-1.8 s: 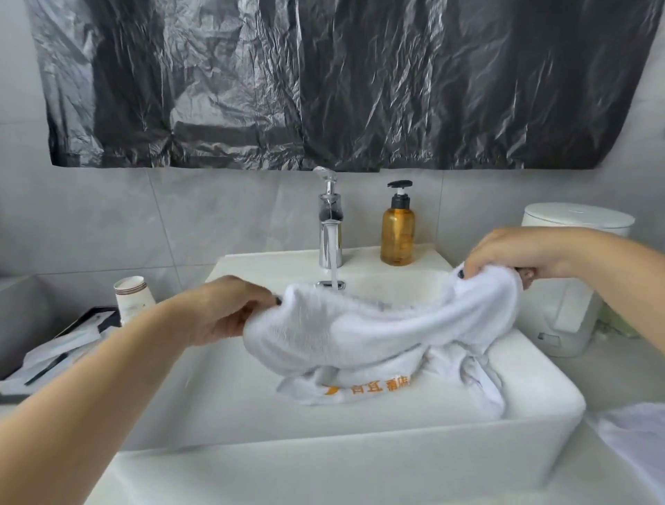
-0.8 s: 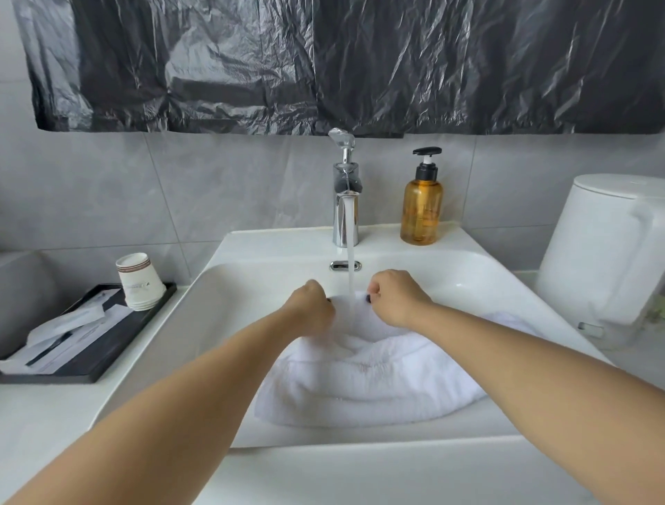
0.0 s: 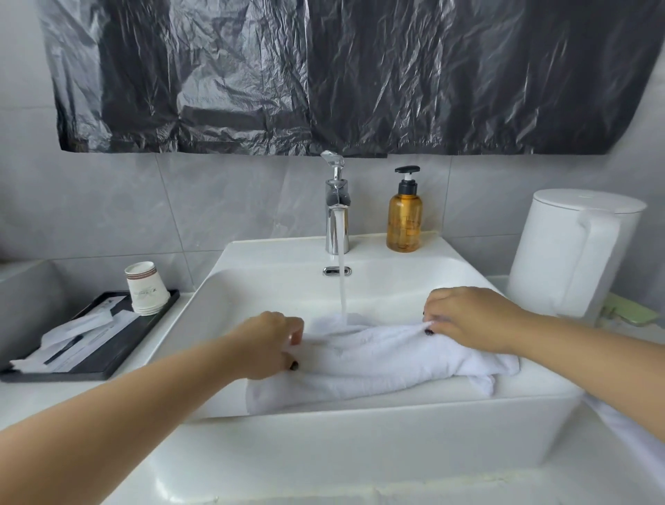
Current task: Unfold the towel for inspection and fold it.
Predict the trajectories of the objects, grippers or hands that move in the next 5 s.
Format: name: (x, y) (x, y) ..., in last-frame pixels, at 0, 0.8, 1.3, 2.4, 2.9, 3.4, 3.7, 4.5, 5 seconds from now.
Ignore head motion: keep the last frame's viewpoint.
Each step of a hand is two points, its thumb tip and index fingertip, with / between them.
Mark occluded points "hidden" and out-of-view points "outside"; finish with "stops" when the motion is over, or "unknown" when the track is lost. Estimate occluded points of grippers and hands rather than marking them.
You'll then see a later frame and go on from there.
white towel with orange lettering: (369, 359) (356, 294) (359, 354) (353, 260) (348, 334) (346, 323) (341, 304) (308, 326) (323, 300)
left hand: (296, 360)/(294, 340) (229, 228)/(220, 255) (304, 390)/(314, 337) (274, 240)/(265, 224) (262, 345)/(250, 350) (319, 347)/(317, 299) (315, 305)/(316, 311) (331, 309)/(329, 303) (327, 264)/(339, 265)
right hand: (426, 322)/(428, 324) (432, 267)/(475, 250) (420, 381)/(394, 331) (430, 201)/(415, 208) (423, 330)/(422, 332) (390, 342)/(362, 303) (358, 337)/(348, 312) (335, 279)/(322, 256) (318, 242)/(324, 257)

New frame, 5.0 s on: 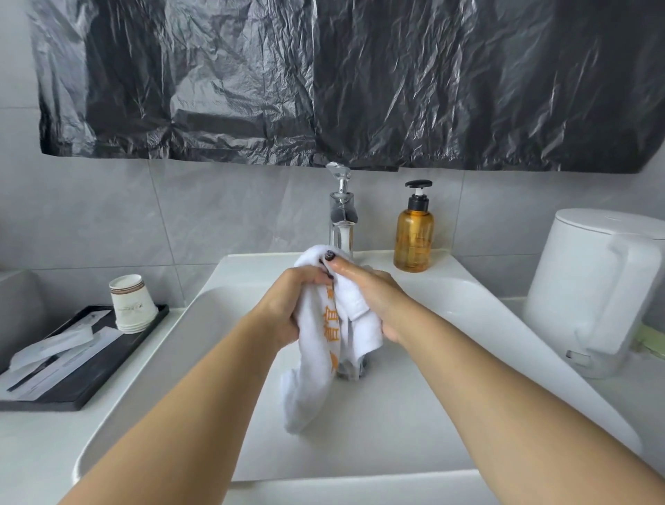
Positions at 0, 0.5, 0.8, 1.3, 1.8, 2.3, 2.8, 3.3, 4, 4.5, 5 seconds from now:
white towel with orange lettering: (324, 328) (313, 322) (323, 327) (335, 357) (340, 367) (320, 313) (326, 281) (312, 261) (324, 288) (350, 297) (339, 296)
left hand: (330, 288)/(344, 289) (331, 304)/(328, 305) (337, 286)/(354, 295) (385, 341)/(371, 334) (378, 339)/(371, 334) (317, 250)/(313, 267) (312, 240)/(312, 242) (272, 205)/(280, 223) (310, 249)/(307, 261) (339, 256)/(346, 254) (337, 243)/(338, 249)
right hand: (320, 264)/(326, 279) (352, 270)/(351, 272) (351, 249)/(342, 257) (329, 265)/(332, 261) (332, 281)/(338, 274) (318, 277)/(301, 297) (321, 314)/(328, 298) (347, 259)/(317, 303) (343, 282)/(346, 282) (384, 285)/(388, 292) (355, 192)/(341, 155)

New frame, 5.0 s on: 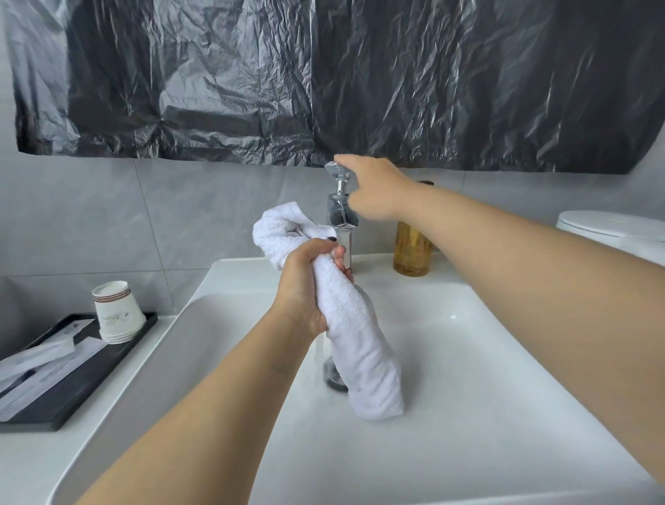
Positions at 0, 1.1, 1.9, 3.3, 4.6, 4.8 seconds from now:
white towel with orange lettering: (341, 304) (282, 370) (287, 413) (332, 441) (356, 298) (357, 319)
chrome faucet lever: (338, 170) (339, 184) stops
left hand: (337, 247)/(340, 254) (365, 350)/(370, 349) (375, 373)/(365, 349) (391, 410)/(384, 406) (366, 274)/(365, 251) (369, 298)/(381, 277)
right hand: (356, 194)/(341, 155) (378, 295)/(344, 270) (389, 386)/(368, 328) (409, 388)/(390, 362) (341, 342)/(349, 331) (344, 367)/(339, 364)

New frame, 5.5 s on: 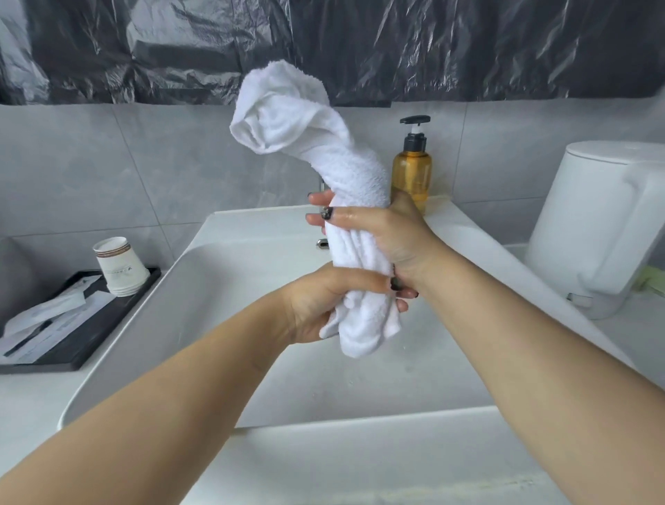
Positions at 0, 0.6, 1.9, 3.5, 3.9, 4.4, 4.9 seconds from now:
white towel with orange lettering: (353, 187) (336, 216) (368, 161) (312, 226) (316, 238) (349, 251) (353, 242)
left hand: (391, 289)/(408, 289) (393, 319)/(376, 317) (320, 219)/(362, 230) unknown
right hand: (323, 218)/(319, 206) (310, 244)/(327, 241) (354, 205)/(365, 190) (318, 248)/(334, 248) (320, 255)/(333, 254) (342, 245)/(328, 248) (369, 110)/(360, 112)

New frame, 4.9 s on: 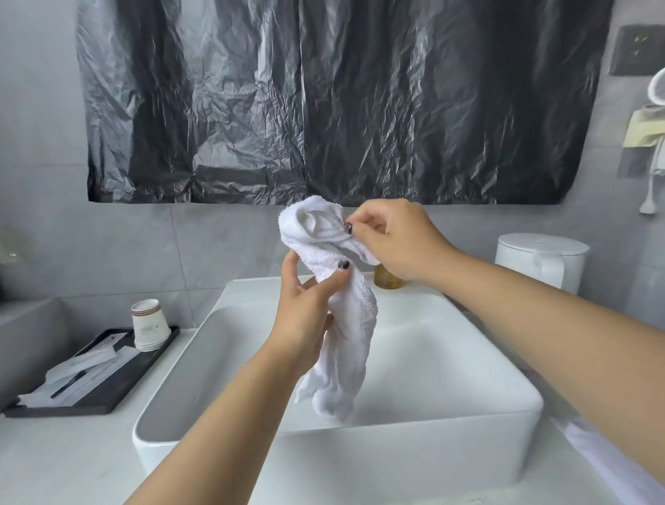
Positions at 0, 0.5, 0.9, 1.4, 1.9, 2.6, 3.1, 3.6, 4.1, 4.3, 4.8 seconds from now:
white towel with orange lettering: (343, 302) (335, 297) (338, 297) (372, 274) (372, 301) (362, 286) (377, 293) (368, 314) (371, 322) (371, 321) (361, 326)
left hand: (347, 270)/(326, 244) (346, 246)/(359, 262) (352, 255)/(361, 256) (335, 211)/(336, 208) (350, 211)/(326, 219) (348, 188)/(351, 183) (360, 197)/(355, 197) (350, 203)/(346, 206) (351, 212)/(364, 209) (346, 214)/(365, 209) (338, 222)/(317, 211)
right hand: (352, 227)/(347, 226) (386, 150)/(380, 182) (392, 210)/(386, 216) (381, 158)/(384, 156) (392, 192)/(384, 168) (396, 191)/(367, 161) (360, 138)/(393, 181) (361, 199)/(335, 215) (347, 214)/(354, 213) (349, 207)/(354, 215) (349, 211)/(367, 217)

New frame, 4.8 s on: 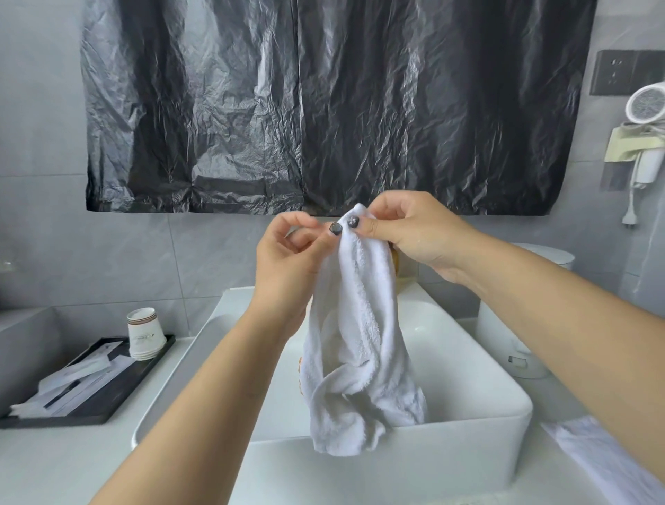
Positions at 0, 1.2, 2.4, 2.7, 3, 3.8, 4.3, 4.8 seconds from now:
white towel with orange lettering: (359, 333) (435, 297) (357, 320) (362, 322) (353, 334) (344, 317) stops
left hand: (336, 233)/(316, 223) (357, 322)/(323, 342) (268, 260)/(256, 265) (300, 229)/(291, 230) (341, 215)/(337, 213) (332, 209)/(334, 197) (317, 209)/(314, 177) (317, 210)/(306, 180)
right hand: (347, 224)/(363, 229) (455, 157)/(462, 166) (450, 209)/(464, 231) (430, 202)/(437, 219) (363, 213)/(349, 211) (333, 186)/(338, 188) (344, 182)/(341, 179) (339, 184)/(341, 197)

